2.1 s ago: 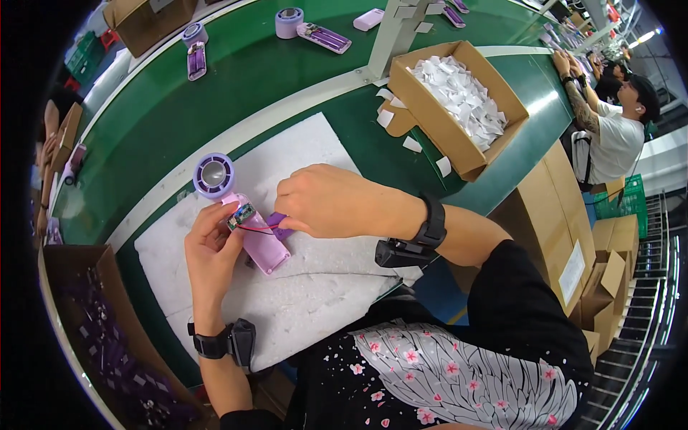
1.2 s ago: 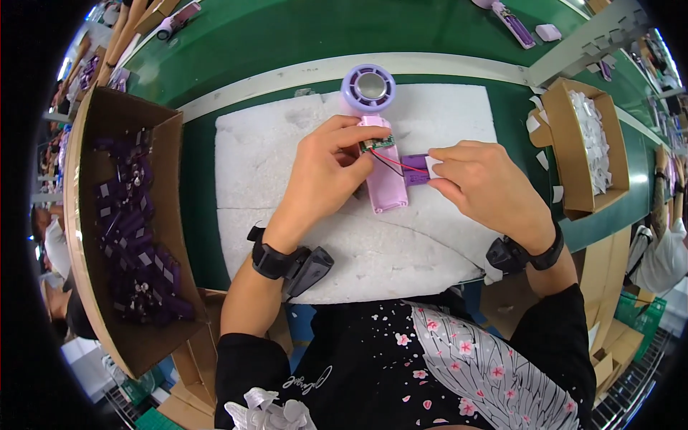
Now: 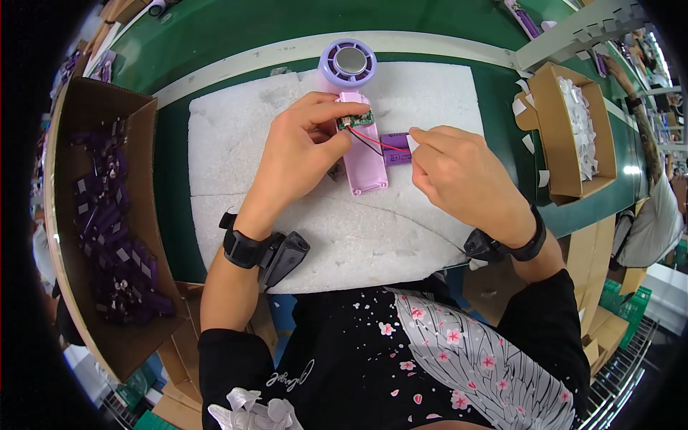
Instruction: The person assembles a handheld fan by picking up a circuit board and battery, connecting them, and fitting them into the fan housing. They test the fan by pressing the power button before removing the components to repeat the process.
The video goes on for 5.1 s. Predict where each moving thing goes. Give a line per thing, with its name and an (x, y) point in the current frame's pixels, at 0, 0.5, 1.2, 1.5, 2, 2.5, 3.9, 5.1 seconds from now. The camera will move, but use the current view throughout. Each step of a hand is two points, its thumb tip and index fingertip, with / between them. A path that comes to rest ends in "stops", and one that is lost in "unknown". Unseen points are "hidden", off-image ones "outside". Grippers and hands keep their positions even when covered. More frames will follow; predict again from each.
pink and lilac handheld fan with circuit board: (356, 114) (349, 117) (349, 120) (349, 119) (350, 117) (348, 122) (347, 121) (398, 122)
purple battery pack: (402, 148) (405, 148) (409, 165) (403, 166) (405, 161) (371, 176) (358, 166) (409, 174)
left hand: (341, 136)/(362, 109) (341, 136)/(363, 108) (350, 131)/(366, 102) (356, 132)/(367, 103) (357, 131)/(366, 103) (357, 131)/(368, 104) (359, 136)/(370, 105) (417, 142)/(426, 103)
right hand: (421, 164)/(423, 159) (436, 140)/(434, 133) (409, 162)/(395, 126) (443, 204)/(381, 114) (434, 197)/(390, 120) (403, 209)/(376, 131) (390, 187)/(389, 151) (431, 174)/(419, 134)

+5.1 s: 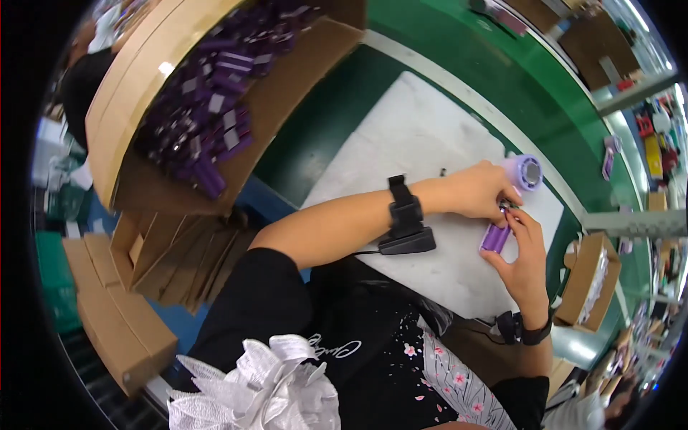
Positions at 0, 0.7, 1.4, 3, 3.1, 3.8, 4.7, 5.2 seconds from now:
pink and lilac handheld fan with circuit board: (510, 201) (593, 131) stops
purple battery pack: (496, 236) (593, 148) stops
pink and lilac handheld fan with circuit board: (499, 15) (499, 15) (499, 15) (499, 15) (499, 15) (539, 133) (507, 198) (511, 193)
purple battery pack: hidden hidden (230, 187) (455, 89) (461, 93) (468, 95) (513, 203) (499, 214)
left hand: (497, 221)/(517, 200) (264, 168)/(249, 144) (244, 190)/(251, 166) (474, 73)/(463, 75) (477, 77)/(466, 79) (479, 72)/(479, 73) (469, 204)/(485, 180) (470, 197)/(480, 186)
right hand: (491, 247)/(506, 217) (520, 182)/(522, 175) (518, 183)/(520, 179) (543, 80)/(549, 69) (545, 78)/(552, 66) (540, 180)/(537, 155) (496, 195)/(509, 192) (488, 202)/(502, 198)

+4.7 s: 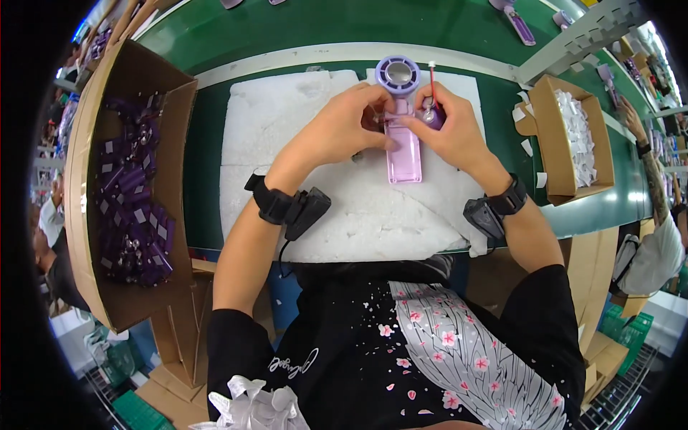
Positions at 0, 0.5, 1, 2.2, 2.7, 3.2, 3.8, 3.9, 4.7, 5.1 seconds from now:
purple battery pack: (432, 114) (421, 131) (421, 147) (416, 150) (417, 138) (427, 147) (432, 146) (430, 148) (434, 149) (423, 143)
left hand: (387, 143)/(388, 111) (382, 137)/(383, 121) (392, 147)/(391, 133) (368, 146)/(386, 144) (365, 144)/(368, 138) (383, 141)/(385, 135) (391, 136)/(391, 138) (392, 136)/(390, 138) (388, 144)/(395, 133) (370, 144)/(379, 122)
right hand: (408, 118)/(420, 105) (404, 130)/(411, 118) (406, 149)/(411, 137) (404, 152)/(397, 123) (389, 142)/(398, 118) (398, 142)/(404, 135) (406, 143)/(408, 136) (405, 147)/(406, 139) (405, 149)/(404, 142) (394, 145)/(394, 137)

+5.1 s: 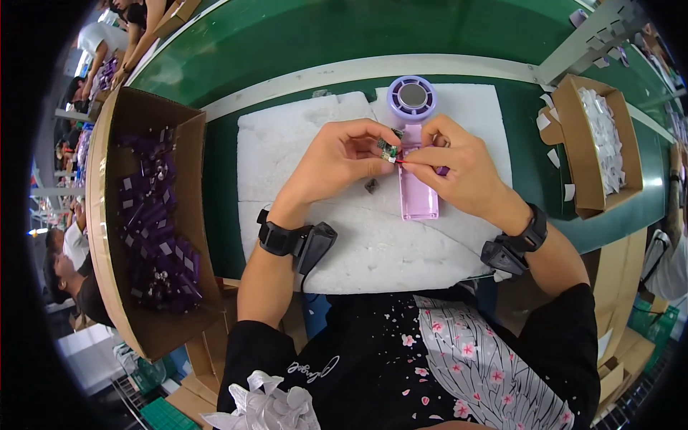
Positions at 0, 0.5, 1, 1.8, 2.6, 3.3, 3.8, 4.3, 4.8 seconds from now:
pink and lilac handheld fan with circuit board: (415, 147) (426, 148) (428, 149) (419, 152) (418, 152) (428, 150) (429, 148) (425, 147) (413, 148)
purple battery pack: (441, 168) (450, 165) (451, 174) (442, 168) (436, 165) (456, 171) (456, 171) (456, 171) (449, 172)
left hand: (387, 169)/(395, 145) (398, 170)/(398, 148) (408, 165)/(418, 139) (398, 165)/(408, 146) (393, 162)/(405, 146) (406, 164)/(419, 140) (409, 162)/(421, 140) (404, 155)/(423, 137) (395, 163)/(419, 141)
right hand: (413, 168)/(411, 160) (423, 166)/(422, 158) (429, 168)/(426, 158) (420, 164)/(421, 139) (418, 160)/(412, 136) (438, 158)/(437, 143) (437, 157)/(433, 141) (436, 150)/(437, 132) (431, 192)/(424, 138)

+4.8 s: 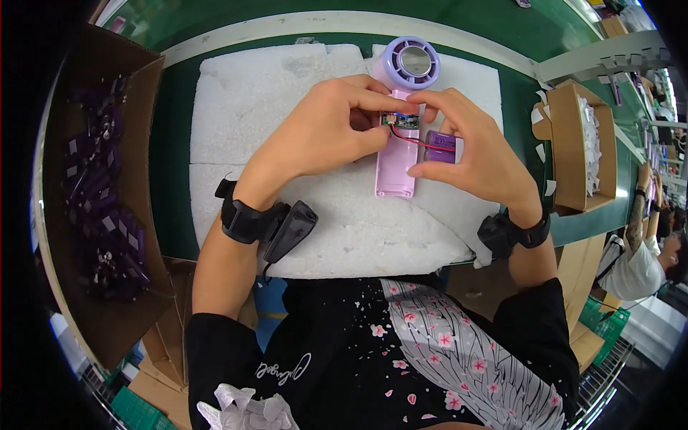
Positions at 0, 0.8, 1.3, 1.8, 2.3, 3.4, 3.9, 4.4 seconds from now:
pink and lilac handheld fan with circuit board: (403, 116) (391, 106) (390, 105) (394, 103) (383, 102) stops
purple battery pack: (444, 147) (436, 135) (434, 134) (436, 134) (430, 129) (445, 151) (437, 159) (397, 153)
left hand: (380, 130)/(410, 109) (374, 123)/(397, 99) (371, 122)/(397, 100) (375, 120)/(397, 97) (363, 117)/(385, 95) (372, 112)/(388, 86) stops
right hand: (416, 166)/(419, 107) (452, 151)/(454, 141) (454, 148)/(457, 142) (449, 148)/(453, 145) (464, 133)/(465, 129) (439, 165)/(408, 116) (443, 198)/(411, 119) (401, 189)/(391, 124)

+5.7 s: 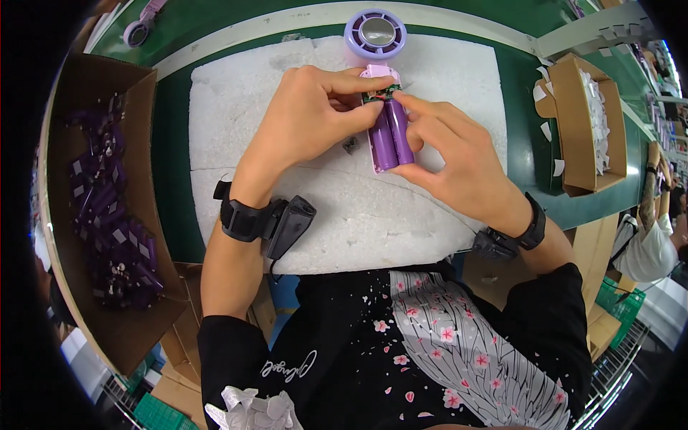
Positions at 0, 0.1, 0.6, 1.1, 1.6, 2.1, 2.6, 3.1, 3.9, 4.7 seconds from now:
pink and lilac handheld fan with circuit board: (382, 90) (381, 89) (399, 97) (424, 99) outside stops
purple battery pack: (390, 135) (389, 133) (406, 144) (427, 148) outside stops
pink and lilac handheld fan with circuit board: (144, 20) (144, 20) (144, 20) (144, 20) (144, 20) outside outside (374, 100) (380, 89) (358, 96)
purple battery pack: hidden hidden hidden hidden hidden hidden hidden hidden (173, 214) (441, 74)
left hand: (370, 112)/(381, 80) (376, 121)/(385, 83) (398, 131)/(399, 87) (416, 129)/(426, 89) (326, 46)/(313, 25) (197, 6)/(160, 13) outside (382, 50)/(361, 41) (180, 220)/(164, 199) (355, 131)/(342, 78)
right hand: (403, 166)/(420, 144) (399, 164)/(415, 135) (400, 130)/(405, 104) (432, 153)/(429, 120) (406, 60)/(406, 35) (393, 61)/(394, 53) (403, 36)/(404, 30) (426, 28)/(424, 24) (424, 32)/(423, 28) (413, 65)/(405, 54)

